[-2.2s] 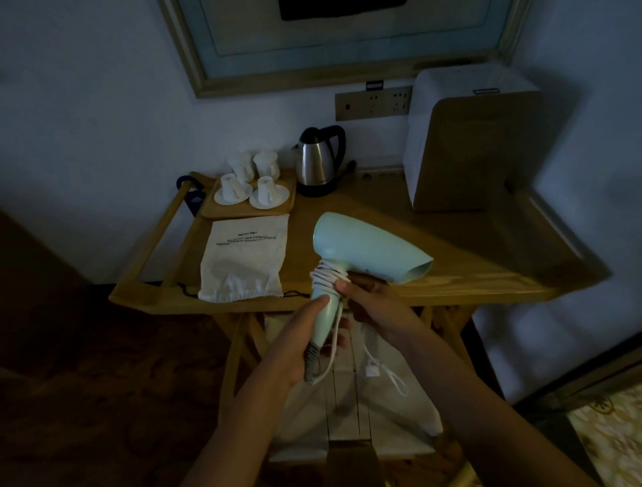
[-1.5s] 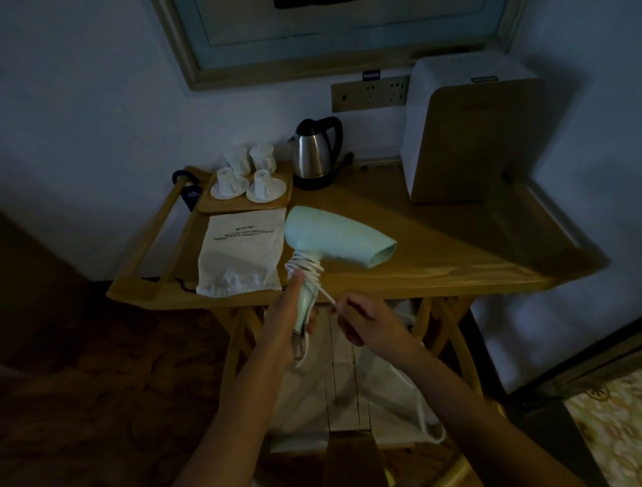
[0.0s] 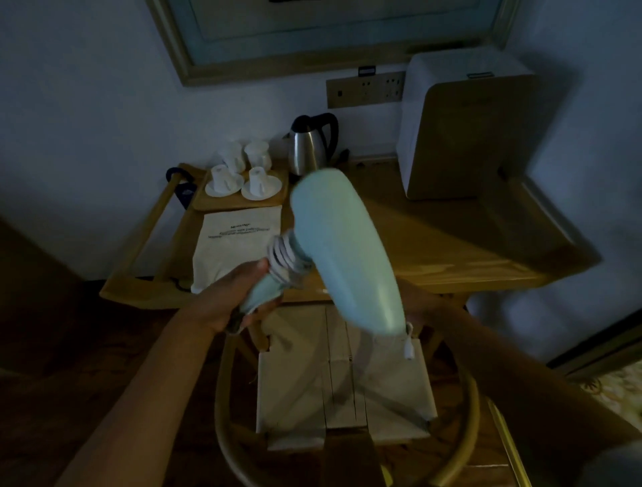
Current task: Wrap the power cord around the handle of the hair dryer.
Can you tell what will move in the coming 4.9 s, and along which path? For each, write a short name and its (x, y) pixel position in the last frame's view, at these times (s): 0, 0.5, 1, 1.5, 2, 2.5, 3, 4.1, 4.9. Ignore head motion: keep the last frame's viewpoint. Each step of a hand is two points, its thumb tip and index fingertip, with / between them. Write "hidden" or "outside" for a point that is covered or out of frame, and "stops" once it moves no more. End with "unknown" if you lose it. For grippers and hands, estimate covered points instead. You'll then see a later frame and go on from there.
mint green hair dryer with white cord: (326, 246) (373, 319) (332, 261) (289, 244) (297, 232) (283, 216) (387, 368) (318, 256) (416, 366)
left hand: (278, 244)/(285, 274) (345, 318)/(332, 328) (304, 281)/(309, 294) (274, 270)/(282, 294) (273, 259)/(285, 286) (254, 247)/(275, 274) (341, 372)/(331, 352) (295, 283)/(304, 306) (349, 383)/(351, 360)
right hand: (352, 300)/(354, 303) (334, 258)/(334, 262) (355, 287)/(367, 300) (359, 350)/(357, 359) (366, 322)/(365, 333) (373, 333)/(372, 345) (376, 257)/(374, 258) (354, 342)/(346, 342) (377, 298)/(376, 303)

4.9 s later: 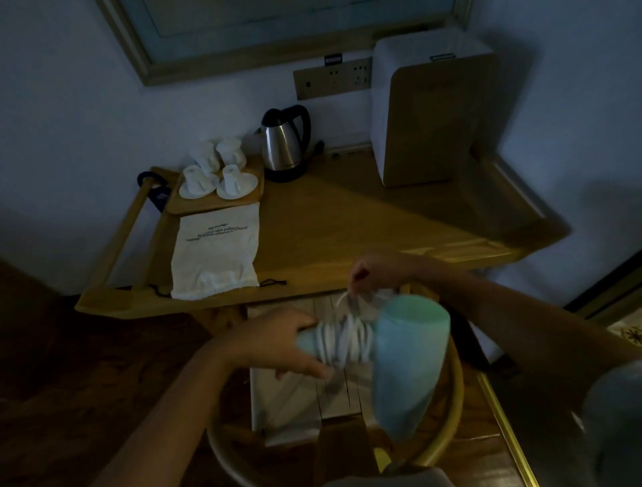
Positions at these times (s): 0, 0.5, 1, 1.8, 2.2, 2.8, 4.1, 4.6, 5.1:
mint green hair dryer with white cord: (393, 349) (352, 322) (335, 266) (325, 284) (315, 281) (279, 274) (281, 284) (281, 279) (265, 273)
left hand: (327, 372)/(328, 350) (334, 339)/(319, 343) (321, 312)/(321, 322) (324, 335)/(322, 295) (326, 330)/(320, 302) (298, 314)/(289, 289) (292, 317)/(297, 299) (292, 316)/(296, 293) (274, 306)/(288, 290)
right hand: (353, 286)/(354, 292) (319, 286)/(318, 286) (328, 309)/(331, 315) (324, 330)/(315, 306) (336, 333)/(331, 300) (332, 335)/(338, 345) (322, 334)/(334, 345) (331, 351)/(314, 335) (315, 354)/(311, 320)

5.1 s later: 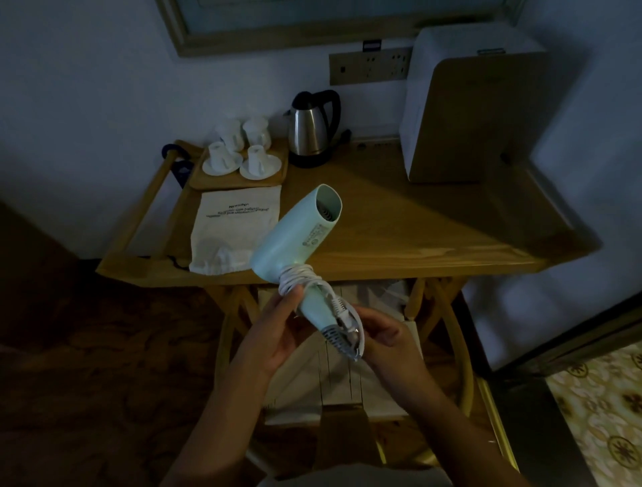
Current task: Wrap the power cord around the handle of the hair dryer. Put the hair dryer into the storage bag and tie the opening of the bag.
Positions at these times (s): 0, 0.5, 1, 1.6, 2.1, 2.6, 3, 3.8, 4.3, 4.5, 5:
mint green hair dryer with white cord: (296, 254) (316, 266) (333, 276) (350, 271) (351, 273) (338, 249) (337, 255) (390, 237) (403, 240) (401, 243) (386, 248)
white drawstring storage bag: (233, 229) (233, 229) (233, 229) (233, 229) (233, 229) (233, 229) (235, 231) (333, 225) (345, 224) stops
left hand: (302, 288)/(314, 274) (320, 301)/(328, 293) (340, 315)/(337, 293) (344, 303)/(348, 286) (336, 296)/(344, 295) (245, 234)/(241, 222) (260, 261)/(253, 241) (367, 256)/(355, 233) (333, 278)/(327, 255) (325, 270)/(320, 257) (312, 254)/(313, 252)
right hand: (343, 338)/(338, 306) (362, 311)/(358, 300) (336, 345)/(341, 280) (341, 328)/(341, 285) (349, 324)/(344, 289) (329, 292)/(329, 261) (327, 295)/(329, 262) (380, 268)/(383, 244) (392, 273)/(396, 249) (392, 278)/(395, 251) (383, 289)/(384, 255)

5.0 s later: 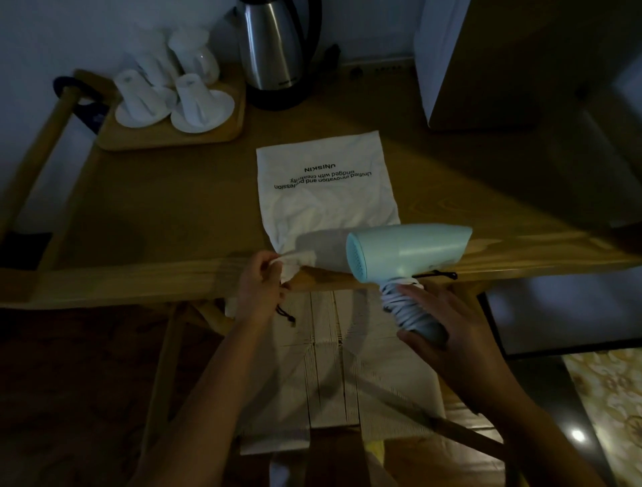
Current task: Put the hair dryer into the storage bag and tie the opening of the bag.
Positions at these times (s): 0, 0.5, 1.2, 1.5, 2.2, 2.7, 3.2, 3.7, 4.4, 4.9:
mint green hair dryer with white cord: (403, 265) (332, 339) (327, 275) (338, 261) (324, 290) (330, 279) (336, 268) (342, 258) (349, 255) (350, 260)
white drawstring storage bag: (327, 201) (331, 209) (326, 208) (335, 204) (333, 205) (352, 201) (351, 194) (349, 190) (339, 188) (341, 192)
left hand: (280, 261)/(283, 255) (281, 258)/(287, 262) (264, 257)/(272, 257) (291, 264)/(293, 262) (334, 337)/(314, 255) (340, 270)/(325, 266) (338, 260)/(327, 260) (336, 243)/(326, 250) (313, 249)/(300, 250) (362, 278)/(344, 242)
right hand: (397, 337)/(399, 282) (370, 416)/(337, 360) (347, 321)/(337, 272) (324, 271)/(346, 240) (386, 263)/(392, 242) (416, 256)/(421, 228) (357, 270)/(368, 252) (358, 266)/(360, 253) (375, 244)/(402, 223) (396, 258)/(394, 244)

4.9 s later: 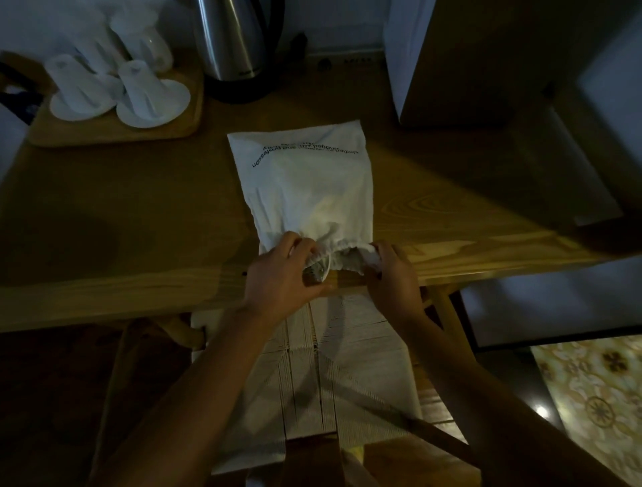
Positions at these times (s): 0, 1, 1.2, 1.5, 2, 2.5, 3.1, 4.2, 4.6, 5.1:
white drawstring storage bag: (308, 194) (322, 210) (322, 212) (320, 217) (321, 220) (325, 223) (325, 227) (322, 204) (320, 206) (306, 196)
left hand: (332, 287)/(312, 248) (261, 291)/(245, 279) (237, 305)/(238, 296) (196, 333)/(195, 326) (277, 299)/(286, 323) (270, 310)/(255, 332) (254, 312)/(251, 323) (269, 153)/(273, 127) (296, 155)/(299, 135) (236, 177)/(225, 150)
right hand: (368, 263)/(365, 248) (389, 289)/(395, 258) (405, 300)/(390, 286) (426, 324)/(418, 320) (356, 303)/(350, 323) (396, 300)/(415, 318) (405, 296)/(401, 312) (372, 151)/(360, 141) (337, 163)/(333, 155) (295, 196)/(337, 147)

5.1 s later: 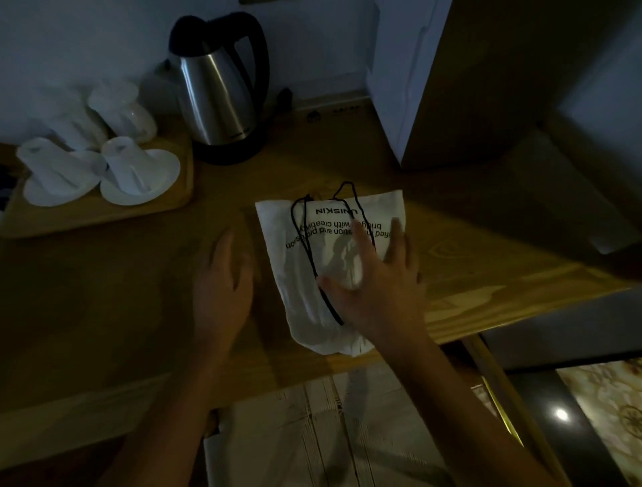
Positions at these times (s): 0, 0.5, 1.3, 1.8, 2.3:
white drawstring storage bag: (331, 271) (342, 273) (505, 241) (519, 227) (519, 223)
left hand: (245, 254)/(229, 225) (271, 302)/(253, 272) (353, 301)/(332, 269) stops
right hand: (318, 273)/(357, 214) (318, 285)/(321, 241) (493, 253)/(498, 208) (498, 242)/(503, 202) (494, 262)/(505, 211)

